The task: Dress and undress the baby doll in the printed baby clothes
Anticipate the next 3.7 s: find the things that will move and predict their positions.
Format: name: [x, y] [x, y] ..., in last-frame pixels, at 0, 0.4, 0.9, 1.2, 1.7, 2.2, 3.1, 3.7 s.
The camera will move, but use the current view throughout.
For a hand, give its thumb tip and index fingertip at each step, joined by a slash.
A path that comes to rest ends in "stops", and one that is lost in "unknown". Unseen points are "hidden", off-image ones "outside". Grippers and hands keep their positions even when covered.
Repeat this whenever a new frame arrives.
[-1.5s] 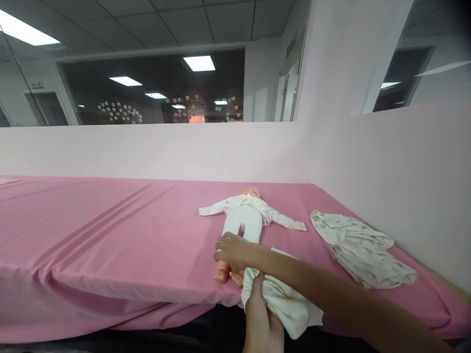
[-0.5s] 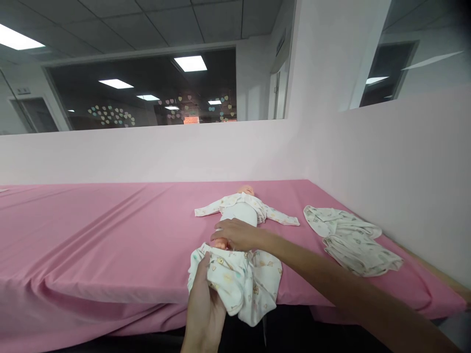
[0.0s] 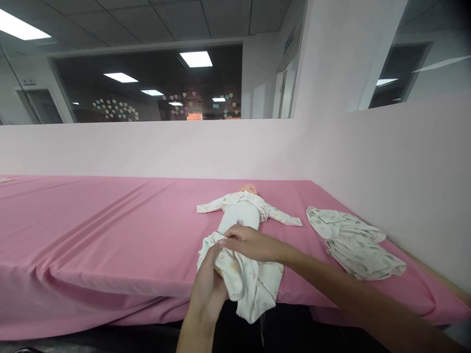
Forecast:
white printed baby pants: [247, 279] [246, 281] [249, 278] [247, 272] [240, 269] [238, 265] [247, 250] [246, 249]
left hand: [226, 241]/[231, 235] [227, 241]/[232, 239] [232, 245]/[237, 236] [228, 254]/[231, 243] [220, 255]/[216, 248] [204, 245]/[207, 242] [228, 209]/[227, 213] [235, 215]/[236, 218]
right hand: [223, 244]/[226, 250] [229, 267]/[223, 250] [233, 249]/[233, 252] [233, 240]/[233, 242] [229, 241]/[227, 240] [250, 278]/[249, 241] unknown

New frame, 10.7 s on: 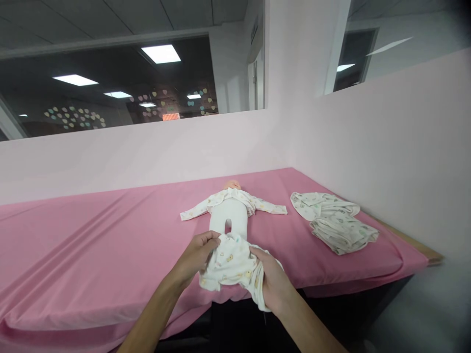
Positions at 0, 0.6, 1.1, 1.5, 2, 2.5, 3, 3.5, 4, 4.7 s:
white printed baby pants: [234, 265] [232, 272] [226, 276] [222, 286] [228, 291] [237, 284] [240, 284] [240, 278] [244, 275] [240, 272]
left hand: [222, 239]/[224, 247] [231, 256]/[227, 265] unknown
right hand: [245, 246]/[240, 243] [230, 245]/[230, 242] [222, 248]/[223, 249] [214, 267]/[213, 265] [226, 265]/[228, 276] [244, 260]/[239, 258] [246, 258]/[238, 252] [238, 246]/[235, 246] [242, 243]/[232, 251] [235, 254]/[236, 244]

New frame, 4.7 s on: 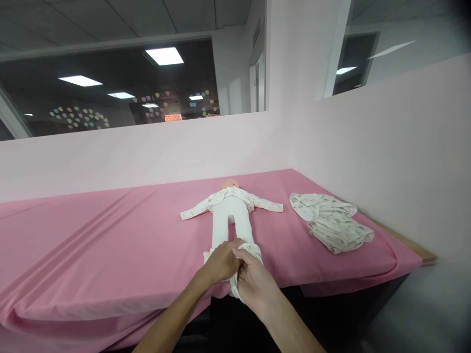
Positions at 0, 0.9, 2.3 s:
white printed baby pants: [238, 267] [245, 260] [238, 254]
right hand: [233, 249]/[235, 240] [253, 261]/[252, 251] [262, 257]/[258, 245]

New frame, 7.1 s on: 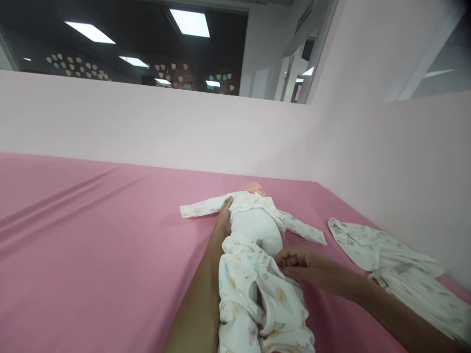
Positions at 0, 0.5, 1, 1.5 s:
left hand: [235, 196]/[241, 195] [235, 196]/[249, 200] [229, 194]/[246, 195] [230, 194]/[248, 196]
right hand: [284, 271]/[280, 274] [285, 282]/[296, 290] [296, 280]/[292, 288] [291, 245]/[290, 252]

